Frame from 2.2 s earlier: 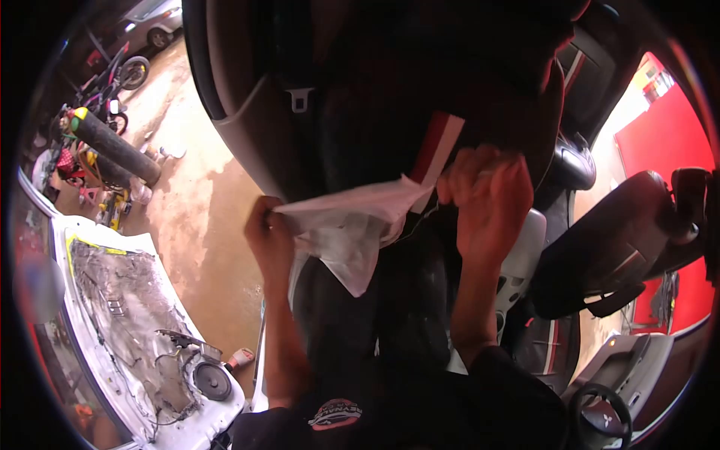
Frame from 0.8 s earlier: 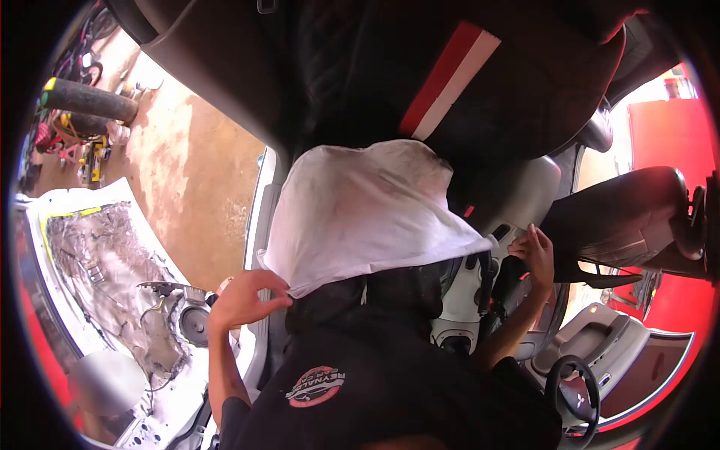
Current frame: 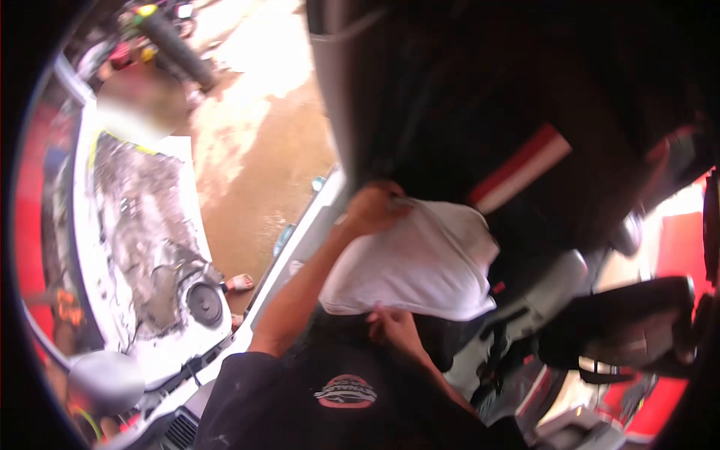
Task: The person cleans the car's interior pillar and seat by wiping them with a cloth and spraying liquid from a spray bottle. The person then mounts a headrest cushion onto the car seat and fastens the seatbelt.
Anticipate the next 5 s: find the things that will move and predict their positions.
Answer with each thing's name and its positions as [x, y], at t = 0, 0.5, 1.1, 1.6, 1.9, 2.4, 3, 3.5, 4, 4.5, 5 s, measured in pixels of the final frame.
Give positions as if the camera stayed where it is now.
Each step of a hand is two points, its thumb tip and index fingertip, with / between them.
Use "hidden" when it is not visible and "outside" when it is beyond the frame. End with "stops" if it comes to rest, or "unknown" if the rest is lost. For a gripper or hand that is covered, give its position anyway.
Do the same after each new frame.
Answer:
white wiping cloth: [414, 259] [400, 267] [282, 227] [323, 195] [467, 179] [531, 176] [423, 281] [439, 255] [438, 248] [436, 249] [451, 247]
left hand: [408, 209]/[400, 198] [408, 210]/[402, 207] [170, 166]/[159, 155] [161, 168]/[169, 152] [244, 115]/[239, 83] [285, 59]/[278, 38] [313, 322]/[322, 315] [374, 199]/[377, 190] [422, 246]/[415, 207] [408, 223]/[381, 207] [415, 219]/[407, 210]
right hand: [375, 305]/[369, 322] [383, 304]/[383, 303] [484, 213]/[491, 194] [530, 222]/[537, 176] [646, 206]/[632, 186] [641, 233]/[651, 217] [475, 376]/[477, 365] [518, 249]/[520, 257] [443, 268]/[465, 238] [480, 243]/[485, 246] [498, 249]/[501, 240]

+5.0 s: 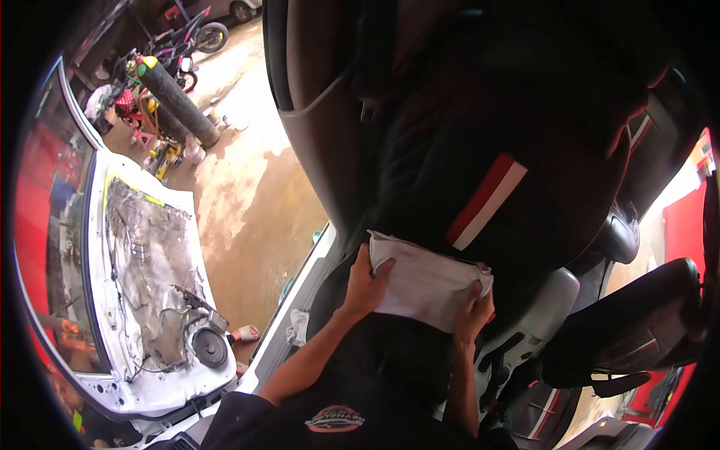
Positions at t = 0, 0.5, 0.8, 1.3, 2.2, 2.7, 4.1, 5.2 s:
white wiping cloth: [428, 283] [523, 292] [429, 278] [319, 88] [318, 82] [334, 43] [446, 269] [454, 267]
left hand: [391, 261]/[383, 254] [507, 309]/[523, 262] [432, 269]/[418, 241] [310, 115]/[313, 75] [322, 92]/[312, 62] [367, 68]/[366, 36] [438, 277]/[441, 260] [444, 284]/[446, 270]
right hand: [475, 280]/[479, 272] [474, 258]/[471, 237] [398, 247]/[386, 235] [409, 227]/[398, 226] [411, 222]/[403, 227] [393, 232]/[396, 230] [505, 407]/[512, 411] [358, 148]/[363, 125]

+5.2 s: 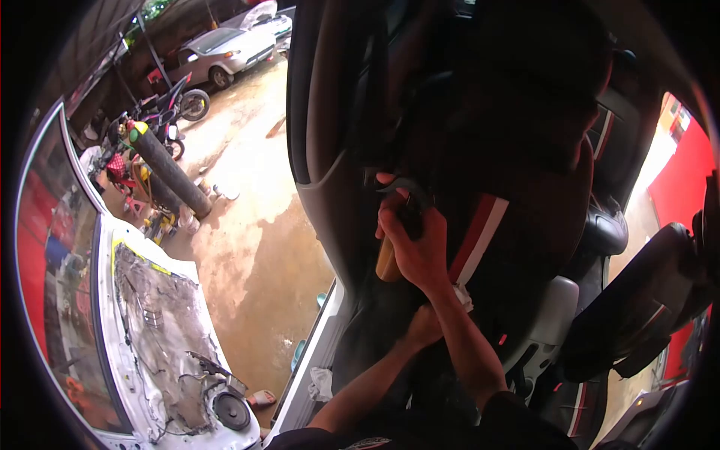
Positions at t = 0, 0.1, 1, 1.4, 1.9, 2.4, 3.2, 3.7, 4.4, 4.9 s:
white wiping cloth: [461, 298] [461, 298] [458, 301] [458, 301] [458, 300] [434, 322] [306, 395] [313, 419] [322, 425] [281, 437]
amber spray bottle with black trigger: [395, 234] [387, 235] [369, 294] [370, 305] [374, 313] [490, 279] [300, 370] [298, 403] [308, 405] [315, 405]
left hand: [455, 314]/[454, 302] [454, 317]/[452, 307] [448, 312]/[448, 295] [450, 310]/[450, 295] [451, 309]/[452, 295] [433, 323]/[430, 309] [318, 389]/[307, 384] [315, 413]/[305, 414] [325, 420]/[315, 424] [280, 430]/[272, 432]
right hand: [379, 212]/[380, 193] [371, 207]/[371, 189] [362, 276]/[362, 271] [365, 281]/[365, 283] [373, 290]/[375, 287] [509, 253]/[493, 233] [298, 389]/[285, 383] [313, 376]/[311, 357] [314, 376]/[311, 356] [312, 376]/[316, 363]

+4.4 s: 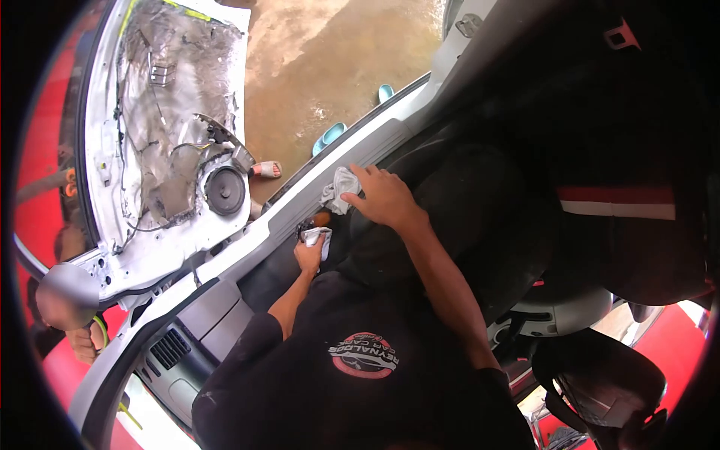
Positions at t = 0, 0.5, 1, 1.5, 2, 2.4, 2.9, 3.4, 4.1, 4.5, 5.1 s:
white wiping cloth: [317, 240] [268, 236] [385, 94] [499, 129] [484, 72] [531, 59] [537, 48] [529, 64] [430, 95] [457, 88] [466, 94]
left hand: [323, 236]/[310, 234] [270, 229]/[261, 227] [396, 110]/[395, 108] [410, 114]/[413, 104] [437, 153]/[430, 145] [437, 152]/[426, 146] [436, 148]/[427, 145] [436, 157]/[426, 147] [439, 157]/[427, 148] [442, 148]/[432, 145] [405, 118]/[407, 125]
right hand: [346, 196]/[355, 167] [343, 196]/[358, 179] [391, 128]/[414, 95] [478, 121]/[486, 111] [456, 46]/[491, 49] [516, 41]/[508, 41] [534, 37]/[531, 32] [520, 41]/[526, 40] [466, 86]/[463, 84] [486, 78]/[468, 62] [485, 74]/[470, 62]

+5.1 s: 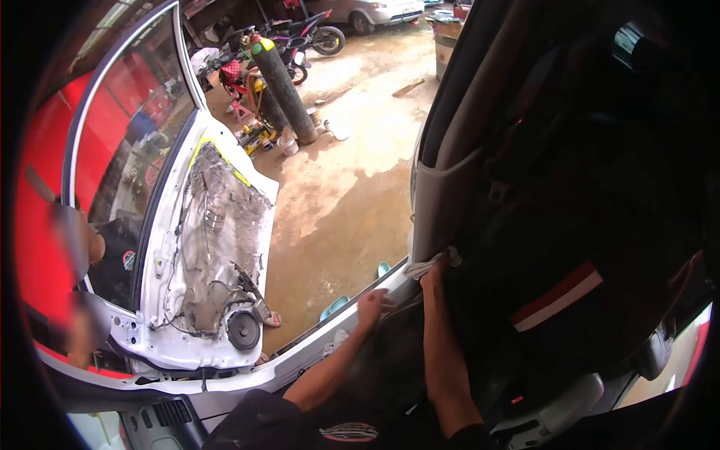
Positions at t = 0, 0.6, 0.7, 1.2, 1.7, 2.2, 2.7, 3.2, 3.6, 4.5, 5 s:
left hand: [384, 289]/[386, 294] outside outside [544, 446]/[516, 447] [390, 317]/[380, 323] [390, 311]/[386, 320] stops
right hand: [444, 245]/[434, 238] [430, 237]/[423, 232] [426, 239]/[420, 235] [434, 250]/[429, 246] [439, 254]/[434, 252] [440, 252]/[435, 250] [440, 247]/[433, 245] [442, 249]/[432, 245] [443, 247]/[434, 244] [436, 246]/[437, 241] [437, 239]/[432, 235]

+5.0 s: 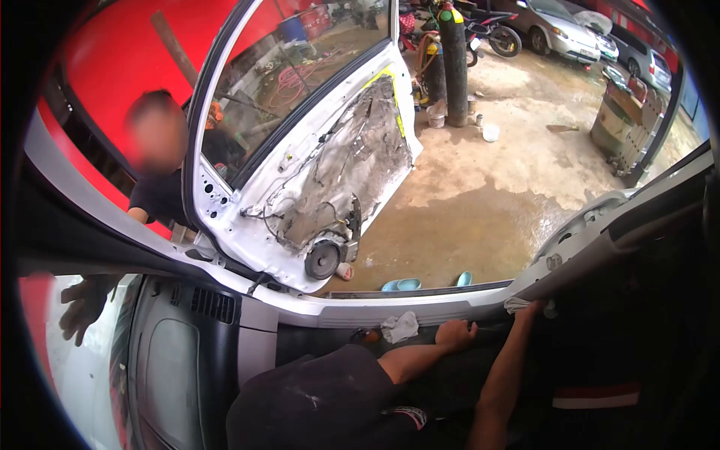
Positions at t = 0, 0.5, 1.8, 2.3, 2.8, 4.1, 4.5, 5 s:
white wiping cloth: [525, 305] [592, 270] hidden hidden hidden hidden hidden hidden
right hand: [544, 287]/[541, 280] [579, 268]/[600, 269] unknown

